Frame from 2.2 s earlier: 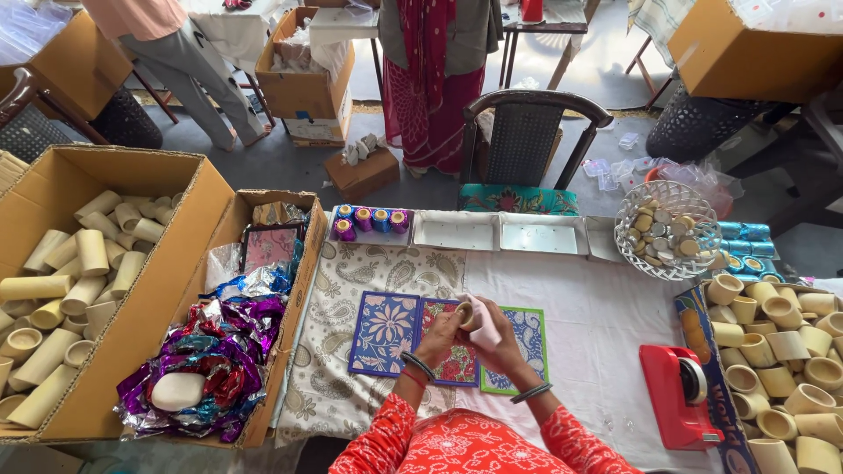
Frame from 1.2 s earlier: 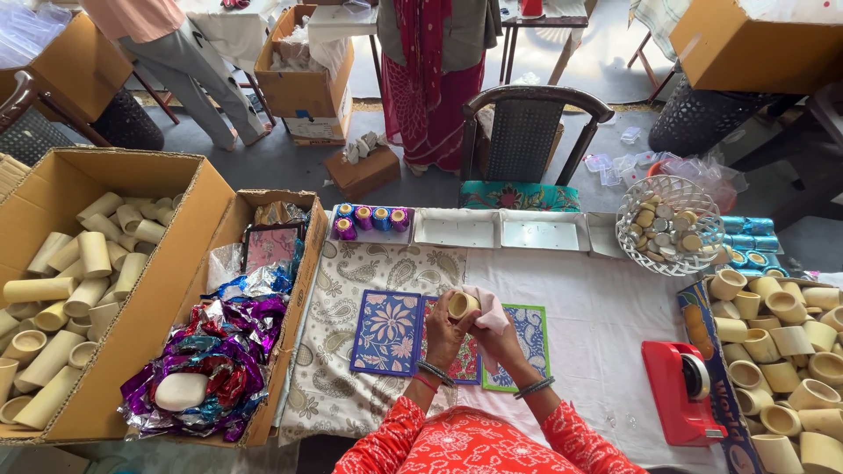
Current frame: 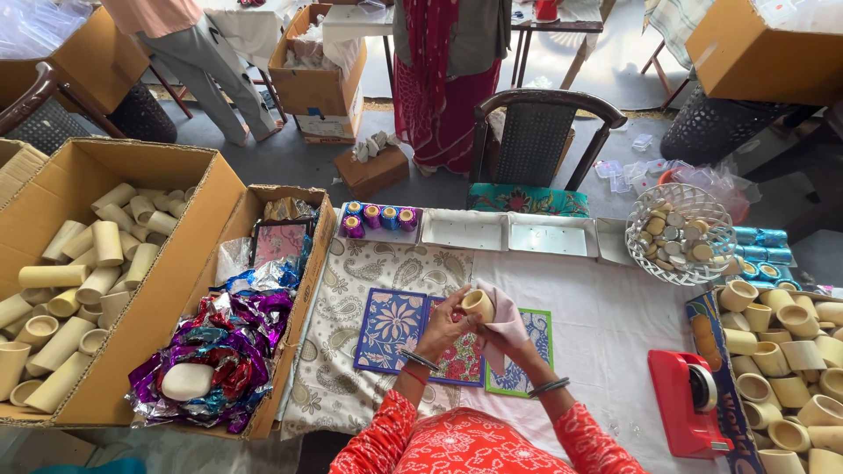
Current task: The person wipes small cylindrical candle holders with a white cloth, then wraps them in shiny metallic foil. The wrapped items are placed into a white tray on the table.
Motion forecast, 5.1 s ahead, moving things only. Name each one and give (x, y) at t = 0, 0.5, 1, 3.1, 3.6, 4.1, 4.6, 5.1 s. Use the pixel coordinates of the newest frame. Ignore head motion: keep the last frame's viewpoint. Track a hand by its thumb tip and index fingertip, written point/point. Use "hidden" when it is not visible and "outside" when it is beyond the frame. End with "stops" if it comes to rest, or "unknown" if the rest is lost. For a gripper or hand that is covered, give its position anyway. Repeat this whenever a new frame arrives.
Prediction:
cream cylindrical candle holder: (477, 305) (474, 299) (469, 301) (460, 333) stops
white wiping cloth: (504, 324) (495, 317) (494, 329) (605, 391) (605, 391) (605, 391) (605, 391) (566, 368)
small round cream lid: hidden hidden hidden hidden hidden hidden (539, 379) (501, 352)
right hand: (469, 321)/(474, 293) (472, 314)/(486, 286) (476, 321)/(478, 306) (808, 413)/(805, 416) outside outside (564, 375)/(564, 357) (572, 370)/(568, 357)

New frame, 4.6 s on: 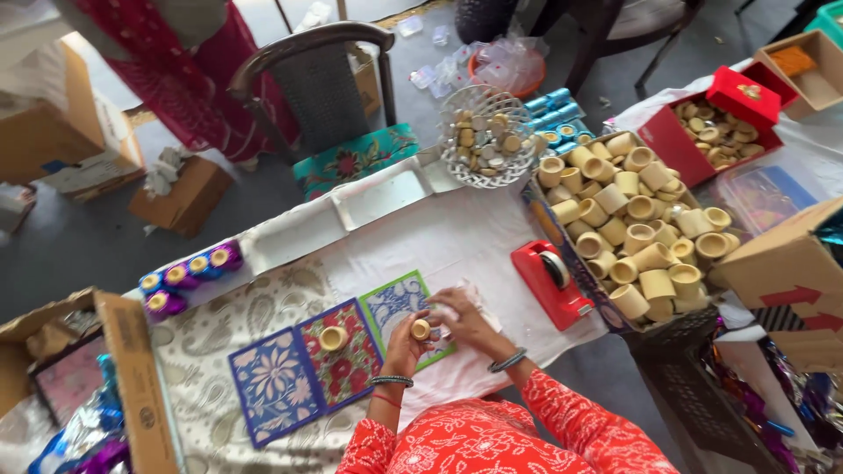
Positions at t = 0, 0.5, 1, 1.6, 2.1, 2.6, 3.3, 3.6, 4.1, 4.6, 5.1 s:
white wiping cloth: (474, 305) (430, 315) (380, 337) (377, 338) (368, 318) (374, 318) (368, 319) (361, 313) (335, 326) (334, 338) (365, 345)
small round cream lid: (420, 329) (378, 324) (362, 309) (354, 313) (359, 313) (365, 313) (355, 308) (353, 315) (331, 311) hidden hidden
left hand: (406, 314)/(426, 310) (363, 318)/(377, 305) (358, 312)/(362, 292) (348, 314)/(358, 308) (359, 308)/(364, 307) (366, 305)/(367, 299) (355, 309)/(354, 303) (347, 309)/(349, 305) (339, 308)/(336, 307) (330, 324)/(339, 317) (350, 336)/(351, 324)
right hand: (436, 317)/(429, 301) (438, 311)/(430, 302) (373, 321)/(363, 312) (371, 326)/(363, 315) (358, 297)/(353, 305) (364, 295)/(357, 290) (358, 302)/(353, 298) (357, 304)/(354, 298) (347, 325)/(334, 318) (351, 342)/(336, 329) (365, 341)/(361, 341)

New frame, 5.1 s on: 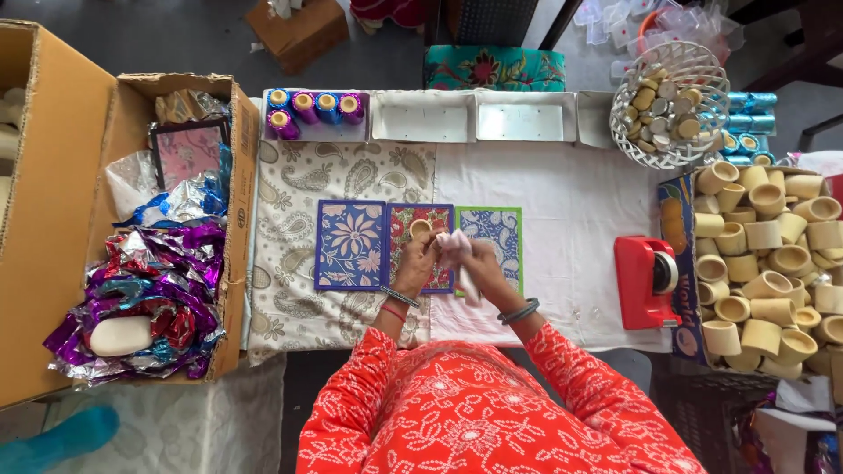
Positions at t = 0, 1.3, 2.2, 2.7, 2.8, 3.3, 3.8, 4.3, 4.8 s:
white wiping cloth: (456, 255) (471, 249) (460, 236) (461, 243) (464, 238) (451, 254) (456, 267) (461, 253) (473, 258)
left hand: (444, 240)/(445, 230) (456, 248)/(451, 237) (448, 237)/(444, 233) (441, 234)/(446, 231) (444, 235)/(451, 227) (438, 237)/(448, 230) (444, 245)/(452, 235) (446, 239)/(455, 235) (456, 249)/(467, 244)
right hand: (454, 253)/(449, 250) (471, 251)/(470, 242) (461, 244)/(459, 230) (458, 251)/(464, 233) (463, 248)/(466, 234) (459, 266)/(455, 244) (467, 272)/(457, 256) (469, 262)/(465, 231) (472, 264)/(472, 246)

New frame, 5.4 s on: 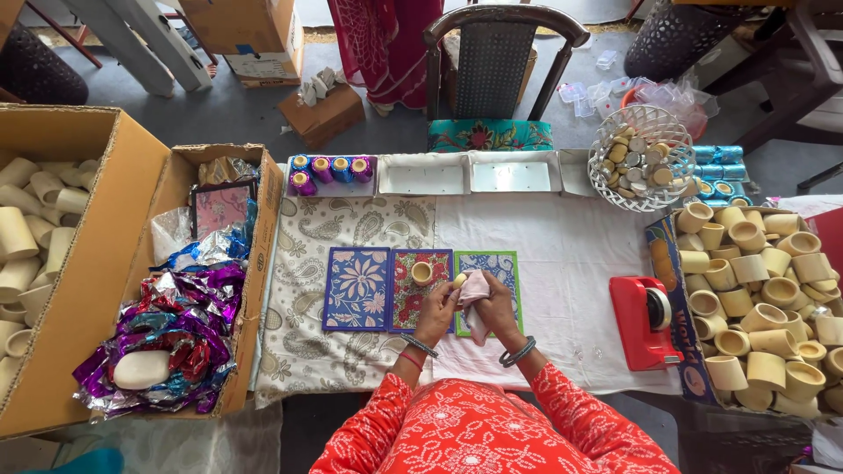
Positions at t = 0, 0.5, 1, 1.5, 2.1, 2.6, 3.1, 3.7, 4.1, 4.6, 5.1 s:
white wiping cloth: (474, 295) (472, 294) (474, 292) (466, 291) (467, 280) (469, 291) (474, 292) (472, 298) (551, 296) (564, 308) (564, 308)
small round cream lid: (460, 280) (458, 281) (460, 278) (450, 277) (450, 277) (451, 277) (450, 281) (457, 280) (452, 287) (461, 306) (477, 271)
left hand: (460, 290)/(464, 287) (458, 289)/(461, 278) (460, 288)/(462, 279) (455, 281)/(461, 280) (458, 285)/(462, 295) (449, 279)/(461, 285) (441, 277)/(446, 280) (453, 286)/(451, 282) (449, 291)/(445, 288) (457, 308)/(452, 305) (447, 329)/(445, 323)
right hand: (471, 293)/(466, 274) (466, 295)/(461, 280) (464, 285)/(468, 278) (467, 289)/(465, 274) (461, 276)/(455, 274) (464, 294)/(457, 276) (469, 289)/(467, 270) (469, 301)/(466, 285) (542, 304)/(551, 284) (456, 315)/(456, 295) (475, 276)/(476, 260)

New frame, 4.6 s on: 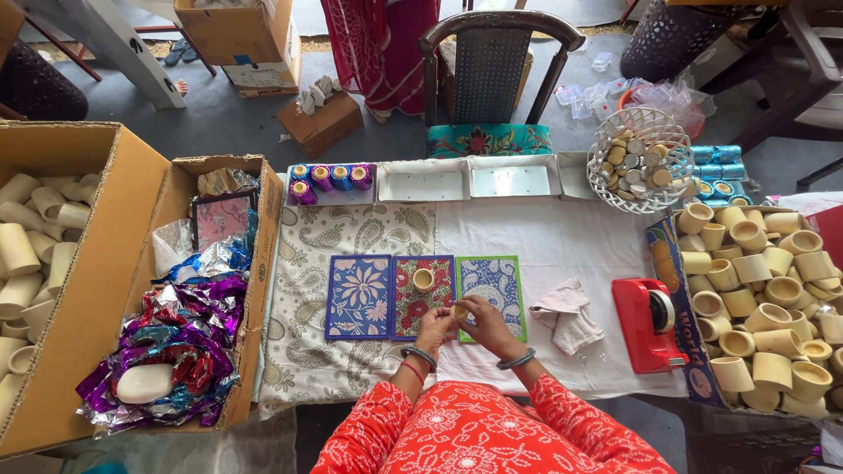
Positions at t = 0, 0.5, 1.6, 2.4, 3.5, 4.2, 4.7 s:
small round cream lid: (460, 312) (475, 276) (459, 268) stops
purple and silver foil sheet: hidden hidden hidden hidden hidden (214, 265) (333, 286)
left hand: (456, 313)/(452, 310) (446, 335)/(444, 329) (175, 329)/(178, 324) (237, 258)/(237, 247) (233, 268)/(233, 256) (183, 257)/(191, 253) (309, 270)/(312, 265)
right hand: (455, 320)/(455, 301) (474, 281)/(474, 265) (432, 307)/(436, 298) (434, 295)/(439, 291) (435, 294)/(440, 291) (433, 296)/(438, 289) (350, 271)/(337, 265)

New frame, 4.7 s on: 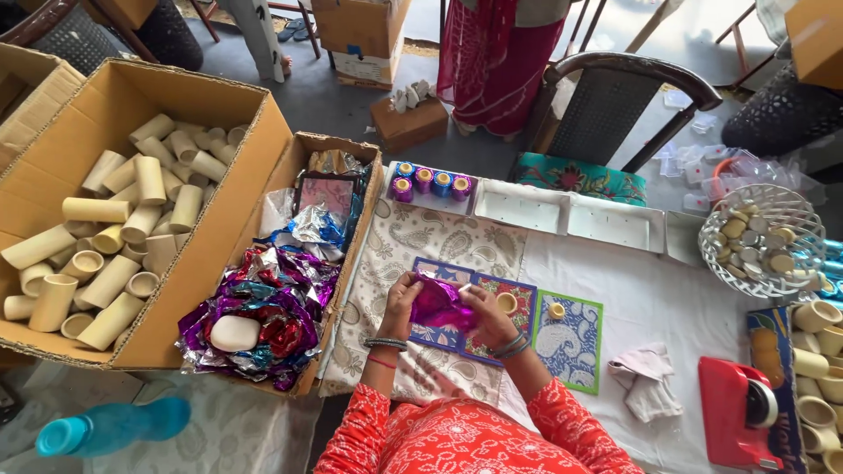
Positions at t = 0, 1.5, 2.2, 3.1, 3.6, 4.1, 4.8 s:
purple and silver foil sheet: (441, 304) (481, 304) (456, 324) (504, 335) (503, 338) (503, 332) (507, 332)
left hand: (421, 282)/(425, 279) (472, 307)/(483, 302) (449, 322)/(452, 317) (501, 320)/(495, 321) (493, 325)/(484, 324) (484, 307)/(479, 300) (500, 311)/(490, 313)
right hand: (463, 294)/(450, 285) (498, 322)/(499, 318) (500, 319)/(512, 292) (507, 308)/(518, 283) (502, 319)/(505, 292) (506, 315)/(501, 293) (512, 292)/(507, 281)

